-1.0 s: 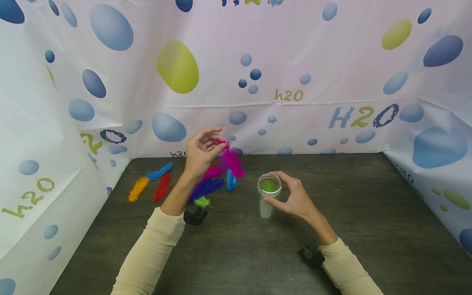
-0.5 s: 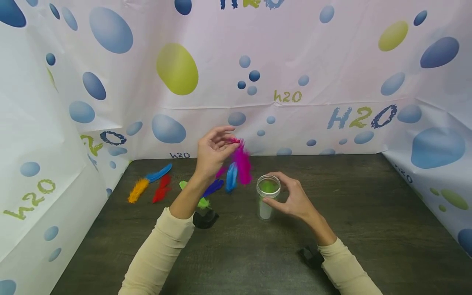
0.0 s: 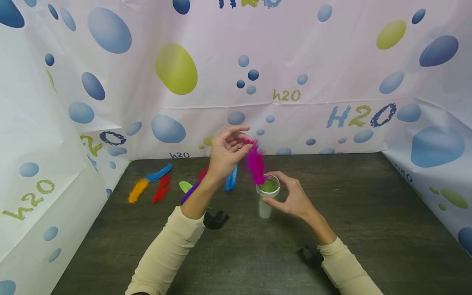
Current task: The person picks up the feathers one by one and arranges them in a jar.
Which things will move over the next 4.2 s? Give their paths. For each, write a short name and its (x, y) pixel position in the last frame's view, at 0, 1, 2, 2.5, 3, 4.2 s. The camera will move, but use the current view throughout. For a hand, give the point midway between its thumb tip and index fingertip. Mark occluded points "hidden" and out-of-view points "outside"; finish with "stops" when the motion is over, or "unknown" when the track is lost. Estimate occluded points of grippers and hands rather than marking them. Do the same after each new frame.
magenta feather: (256, 164) (264, 179) (267, 185) (263, 201) stops
left hand: (250, 137) (263, 160) (264, 165) (263, 166) (251, 166) (212, 163)

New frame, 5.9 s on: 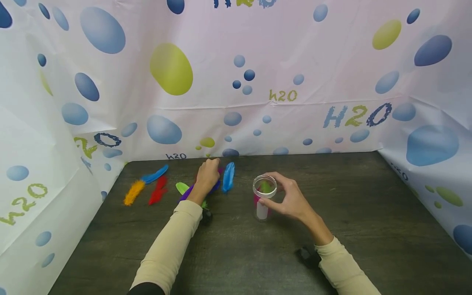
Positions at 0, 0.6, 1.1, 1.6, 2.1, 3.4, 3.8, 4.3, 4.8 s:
magenta feather: (221, 171) (215, 173) (205, 182) (211, 200) (212, 211) (246, 191) (256, 195) (261, 208) (261, 208)
left hand: (216, 169) (214, 162) (215, 155) (219, 152) (220, 148) (246, 146) (253, 151) (259, 162) (261, 168)

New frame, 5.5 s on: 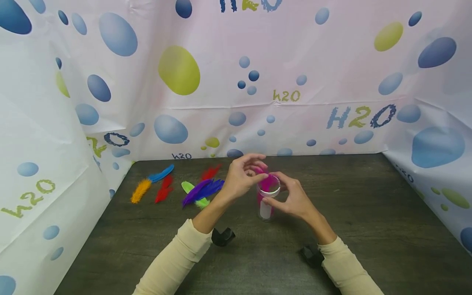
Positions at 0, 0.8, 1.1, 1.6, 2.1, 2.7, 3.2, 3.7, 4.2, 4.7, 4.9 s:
magenta feather: (265, 180) (266, 185) (267, 184) (268, 183) (269, 186) (269, 188) (269, 190) (268, 196) hidden hidden hidden
left hand: (266, 167) (268, 173) (267, 173) (266, 170) (269, 177) (271, 179) (270, 179) (266, 172) (246, 171) (228, 169) (223, 170)

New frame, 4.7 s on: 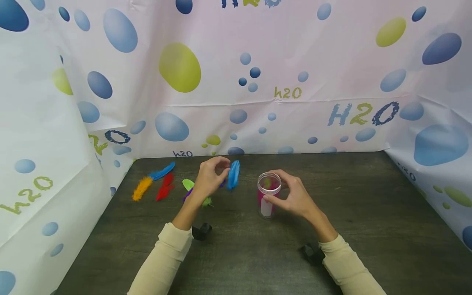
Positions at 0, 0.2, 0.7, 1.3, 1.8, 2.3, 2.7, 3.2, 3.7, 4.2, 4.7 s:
purple feather: (188, 195) hidden hidden hidden hidden hidden hidden hidden (201, 194) stops
left hand: (230, 166) (224, 167) (212, 169) (210, 173) (210, 176) (209, 179) (207, 178) (204, 176) (202, 177) (201, 174) (200, 168)

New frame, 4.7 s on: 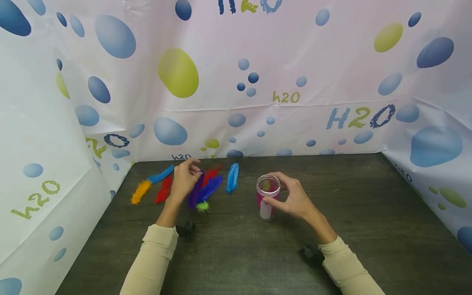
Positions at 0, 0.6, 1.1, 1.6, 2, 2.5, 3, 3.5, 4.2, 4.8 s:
purple feather: (196, 191) (196, 192) (203, 190) (209, 185) (219, 182) (224, 178) (230, 174) (237, 168) (248, 164) (254, 165)
left hand: (199, 168) (197, 169) (201, 167) (203, 161) (208, 159) (210, 155) (215, 150) (221, 144) (231, 142) (241, 142)

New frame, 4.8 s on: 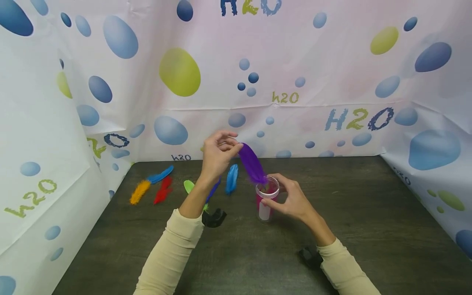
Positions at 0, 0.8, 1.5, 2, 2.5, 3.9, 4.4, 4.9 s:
purple feather: (253, 164) (260, 175) (263, 183) (264, 193) stops
left hand: (240, 140) (252, 151) (261, 165) (262, 165) (252, 161) (215, 163) (214, 167) (213, 169)

